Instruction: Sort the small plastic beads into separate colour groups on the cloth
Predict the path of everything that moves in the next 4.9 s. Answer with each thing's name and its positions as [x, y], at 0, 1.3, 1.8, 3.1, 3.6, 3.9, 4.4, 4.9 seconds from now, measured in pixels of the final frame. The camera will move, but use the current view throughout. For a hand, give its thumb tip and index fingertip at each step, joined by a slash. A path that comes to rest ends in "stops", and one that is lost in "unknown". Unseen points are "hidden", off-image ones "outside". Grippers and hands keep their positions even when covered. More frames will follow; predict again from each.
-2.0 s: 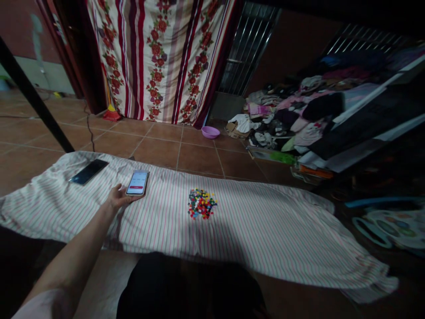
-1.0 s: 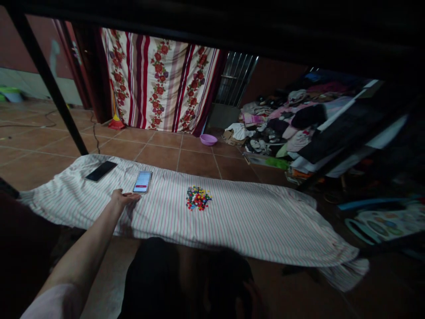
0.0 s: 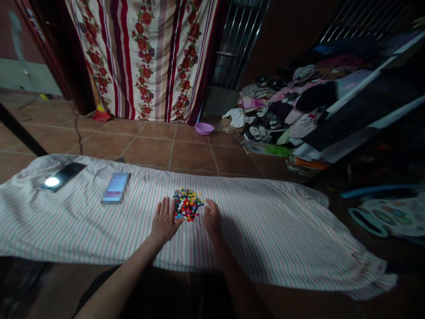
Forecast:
pile of small multicoloured plastic beads: [188, 205] [184, 203] [186, 205] [184, 207] [185, 208] [181, 208] stops
left hand: [182, 219]/[174, 200] [183, 202]/[183, 186] [177, 217]/[174, 196] [172, 195]/[176, 192] [175, 197]/[181, 190] [172, 196]/[178, 191] [170, 226]/[169, 205] [177, 215]/[176, 201]
right hand: [207, 206]/[205, 199] [188, 197]/[181, 192] [197, 215]/[198, 200] [195, 192]/[194, 195] [187, 190]/[185, 188] [184, 195]/[178, 192] [197, 222]/[198, 210] [187, 208]/[185, 198]

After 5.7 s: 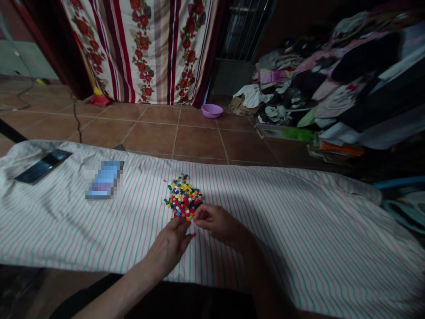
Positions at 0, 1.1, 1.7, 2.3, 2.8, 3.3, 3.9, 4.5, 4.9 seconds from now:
pile of small multicoloured plastic beads: [183, 198] [183, 201] [184, 201] [184, 205] stops
left hand: [189, 236]/[194, 225] [177, 199]/[176, 195] [160, 188]/[164, 184] [169, 184]/[174, 178] [179, 191]/[182, 185] [177, 224]/[173, 197] [183, 219]/[188, 216] [176, 223]/[184, 218] [165, 209]/[170, 199]
right hand: [195, 222]/[196, 221] [194, 191]/[189, 190] [202, 184]/[196, 181] [182, 182]/[175, 177] [191, 189]/[185, 185] [203, 213]/[200, 198] [202, 216]/[199, 217] [201, 209]/[196, 211] [205, 197]/[196, 192]

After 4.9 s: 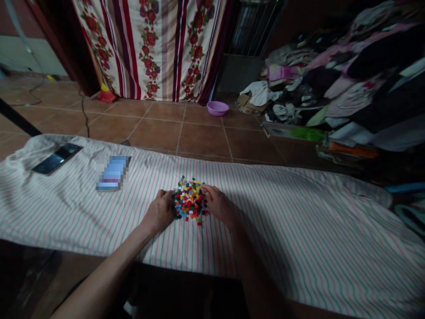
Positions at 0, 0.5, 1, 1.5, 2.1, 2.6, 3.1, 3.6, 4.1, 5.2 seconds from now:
left hand: [170, 203]/[175, 194] [171, 189]/[178, 180] [180, 188]/[188, 176] [182, 188]/[187, 175] [185, 233]/[199, 234] [196, 236]/[209, 236] [193, 219]/[201, 210] [173, 202]/[175, 192] [180, 201]/[188, 198] [193, 216]/[197, 216]
right hand: [208, 193]/[200, 188] [209, 185]/[201, 181] [203, 188]/[193, 179] [201, 190]/[190, 185] [211, 222]/[204, 224] [213, 208]/[204, 208] [220, 197]/[214, 198] [205, 193]/[197, 192] [200, 185]/[192, 182] [214, 196]/[209, 193]

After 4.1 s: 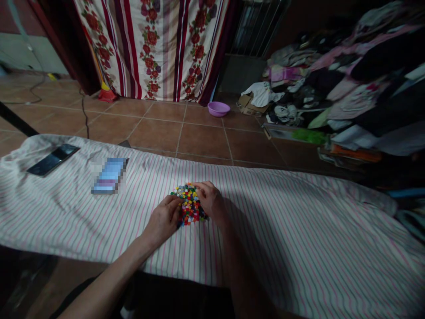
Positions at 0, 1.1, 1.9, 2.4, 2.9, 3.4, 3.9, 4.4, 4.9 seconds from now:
small white bead: hidden hidden hidden hidden hidden [194, 226] [205, 221] [215, 219] [239, 205]
left hand: [178, 207]/[185, 203] [190, 224]/[195, 222] unknown
right hand: [199, 190]/[190, 186] [213, 201]/[207, 197] [206, 214]/[210, 222] [205, 212]/[198, 210] [199, 222]/[196, 222] [194, 222]/[193, 224] [204, 219]/[203, 217] [215, 219]/[212, 219] [236, 205]/[233, 202]

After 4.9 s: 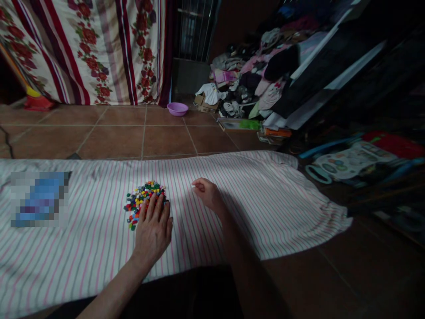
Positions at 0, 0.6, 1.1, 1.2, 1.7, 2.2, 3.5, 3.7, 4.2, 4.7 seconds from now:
small white bead: [193, 186] [209, 179] [211, 171] [205, 168] [221, 166] stops
left hand: [170, 218]/[171, 203] [171, 219]/[173, 203] [173, 218]/[172, 205] [173, 218]/[172, 204] [173, 218]/[172, 204] [172, 218]/[172, 204] [152, 225]/[158, 211] [139, 223]/[143, 208] [141, 223]/[135, 203] [145, 220]/[145, 202]
right hand: [195, 189]/[192, 186] [211, 182]/[208, 181] [211, 173]/[210, 171] [207, 171]/[206, 168] [222, 168]/[221, 166] [223, 169]/[221, 167] [165, 196]/[159, 196] [160, 200]/[151, 201] [161, 203]/[155, 202] [162, 205]/[155, 205]

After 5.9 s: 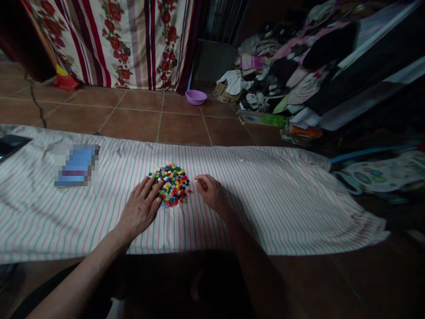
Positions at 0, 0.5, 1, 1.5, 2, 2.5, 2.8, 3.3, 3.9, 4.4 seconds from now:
small white bead: [196, 181] [232, 169] [244, 163] stops
small white bead: hidden hidden hidden hidden hidden hidden [177, 207] [179, 205] [182, 201] [217, 182]
left hand: [159, 199]/[162, 184] [158, 199]/[160, 185] [159, 200]/[160, 185] [160, 199]/[161, 184] [158, 197]/[160, 184] [156, 198]/[160, 185] [154, 198]/[159, 186] [147, 201]/[154, 188] [158, 204]/[156, 187] [160, 205]/[158, 187]
right hand: [199, 184]/[195, 181] [235, 172]/[232, 169] [249, 166]/[247, 163] [247, 165]/[244, 163] [209, 174]/[207, 171] [178, 207]/[176, 206] [178, 208]/[175, 207] [183, 207]/[178, 205] [187, 205]/[181, 203] [221, 185]/[217, 181]

